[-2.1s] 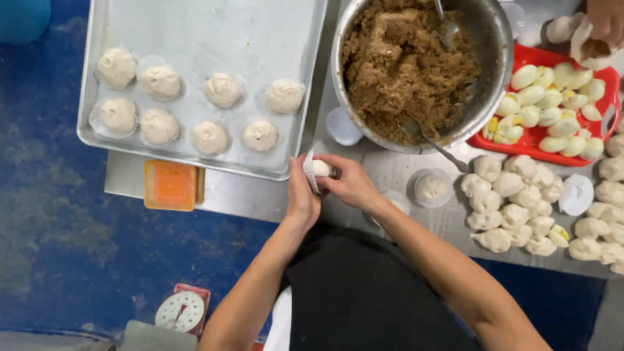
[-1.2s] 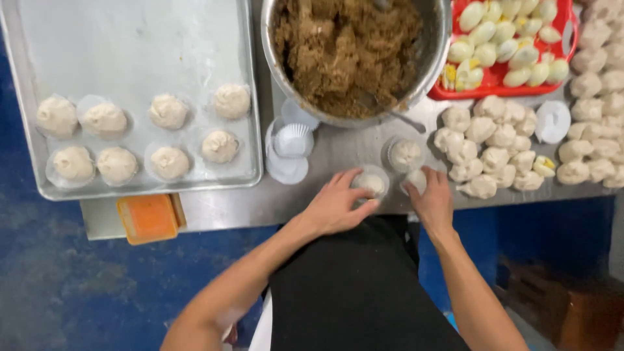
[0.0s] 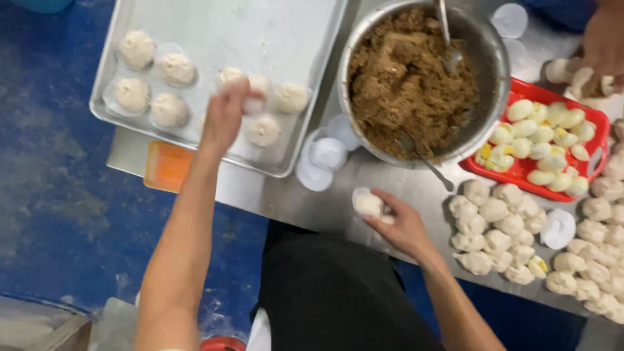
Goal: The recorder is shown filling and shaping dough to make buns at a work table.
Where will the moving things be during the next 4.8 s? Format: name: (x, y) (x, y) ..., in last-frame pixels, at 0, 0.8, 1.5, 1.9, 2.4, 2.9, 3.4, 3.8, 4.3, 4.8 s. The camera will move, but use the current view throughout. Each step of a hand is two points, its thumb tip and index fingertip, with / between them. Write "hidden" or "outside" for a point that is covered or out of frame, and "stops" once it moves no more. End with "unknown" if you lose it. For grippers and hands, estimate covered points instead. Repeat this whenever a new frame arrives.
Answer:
white bun in paper liner: (253, 93) (211, 15) (212, 22) stops
white bun in paper liner: (368, 204) (284, 41) (288, 48) stops
piece of bun dough: (476, 191) (476, 191) (476, 191) (469, 187) (336, 227) (314, 187) (314, 194) (334, 174) (345, 182) (356, 157)
metal spoon: (425, 161) (425, 161) (425, 161) (425, 161) (425, 161) (425, 161) (425, 161) (425, 161) (426, 146) (411, 150)
left hand: (246, 84)/(261, 97) (215, 6)/(220, 21) (266, 75)/(259, 47) (334, 183)/(336, 154) (333, 157)/(383, 154) (308, 119)/(375, 119) (317, 123)/(354, 128) (343, 171)/(353, 177) (347, 173)/(352, 166) (358, 156)/(362, 145)
right hand: (366, 218)/(372, 190) (282, 60)/(284, 20) (463, 234)/(467, 231) (474, 185)/(489, 180) (341, 233)/(350, 211) (297, 148)/(368, 128) (355, 199)/(365, 193) (444, 174)/(456, 163) (433, 166)/(428, 149) (426, 161)/(416, 154)

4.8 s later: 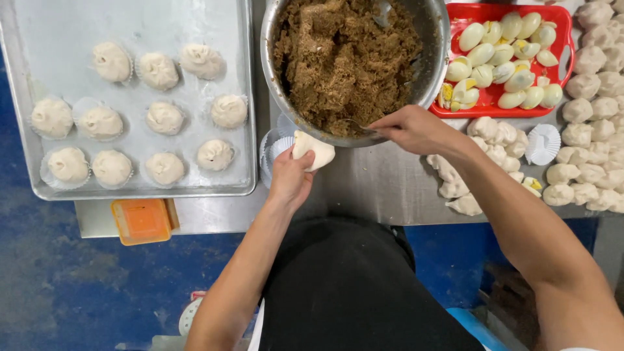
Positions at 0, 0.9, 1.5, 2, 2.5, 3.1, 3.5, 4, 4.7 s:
piece of bun dough: (313, 151) (326, 111) (308, 165) (339, 115) (329, 129) (336, 129) (333, 140) (325, 155) (335, 185)
metal spoon: (363, 128) (371, 141) (378, 130) (365, 138) (378, 143) (387, 129) (380, 131) (385, 140) (385, 140)
left hand: (311, 153)/(312, 139) (306, 112)/(316, 98) (301, 157)/(305, 148) (315, 111)/(332, 101) (323, 118)/(324, 107) (331, 126)/(330, 111) (326, 137)/(330, 121) (313, 151)/(322, 137) (337, 181)/(341, 173)
right hand: (380, 135)/(369, 130) (402, 145)/(389, 147) (392, 138)/(382, 135) (387, 167)/(381, 148) (389, 166)/(386, 150) (399, 157)/(397, 139) (400, 121)/(407, 108) (512, 88)/(549, 71) (365, 185)/(369, 168)

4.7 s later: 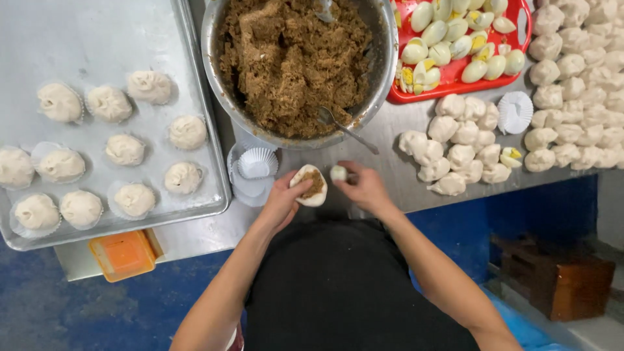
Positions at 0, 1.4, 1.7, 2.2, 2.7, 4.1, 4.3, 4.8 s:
piece of bun dough: (309, 185) (319, 178) (319, 183) (321, 181) (331, 184) (323, 187) (324, 185) (327, 189)
boiled egg piece: (338, 174) (319, 174) (319, 176) (316, 181) (327, 185) hidden hidden hidden
left hand: (308, 181)/(314, 172) (323, 175)/(326, 164) (323, 181)/(327, 166) (312, 188)/(320, 161) (323, 190)/(328, 158) (306, 180)/(321, 158) (306, 177)/(318, 156) (303, 182)/(305, 145)
right hand: (340, 181)/(342, 162) (332, 187)/(331, 176) (340, 192)/(334, 179) (360, 187)/(362, 181) (354, 187)/(360, 172) (333, 198)/(333, 174) (329, 199)/(330, 177) (329, 196)/(328, 176)

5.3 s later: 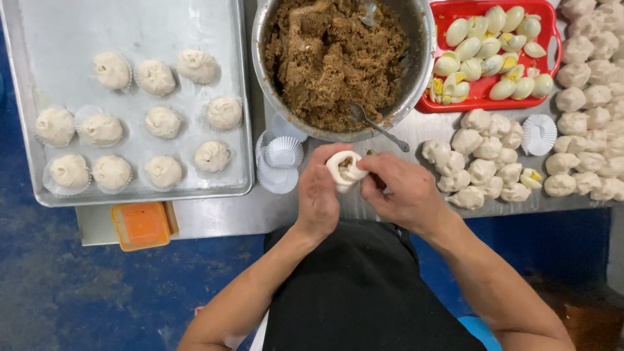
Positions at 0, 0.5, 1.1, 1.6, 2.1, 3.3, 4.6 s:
piece of bun dough: (345, 169) (349, 179) (347, 175) (347, 162) (365, 174) (396, 199) (283, 164)
stack of white paper liners: (284, 152) (284, 152) (284, 152) (284, 152) (284, 152) (284, 152) (273, 161)
left hand: (320, 170)/(348, 149) (323, 150)/(366, 151) (330, 144)/(364, 152) (321, 143)/(352, 144) (344, 157)/(368, 157) (372, 166)/(400, 186) (251, 170)/(270, 163)
right hand: (367, 174)/(365, 160) (362, 186)/(363, 167) (359, 183)/(359, 165) (364, 166)/(367, 150) (378, 182)/(380, 170) (393, 224)/(414, 186) (288, 175)/(282, 153)

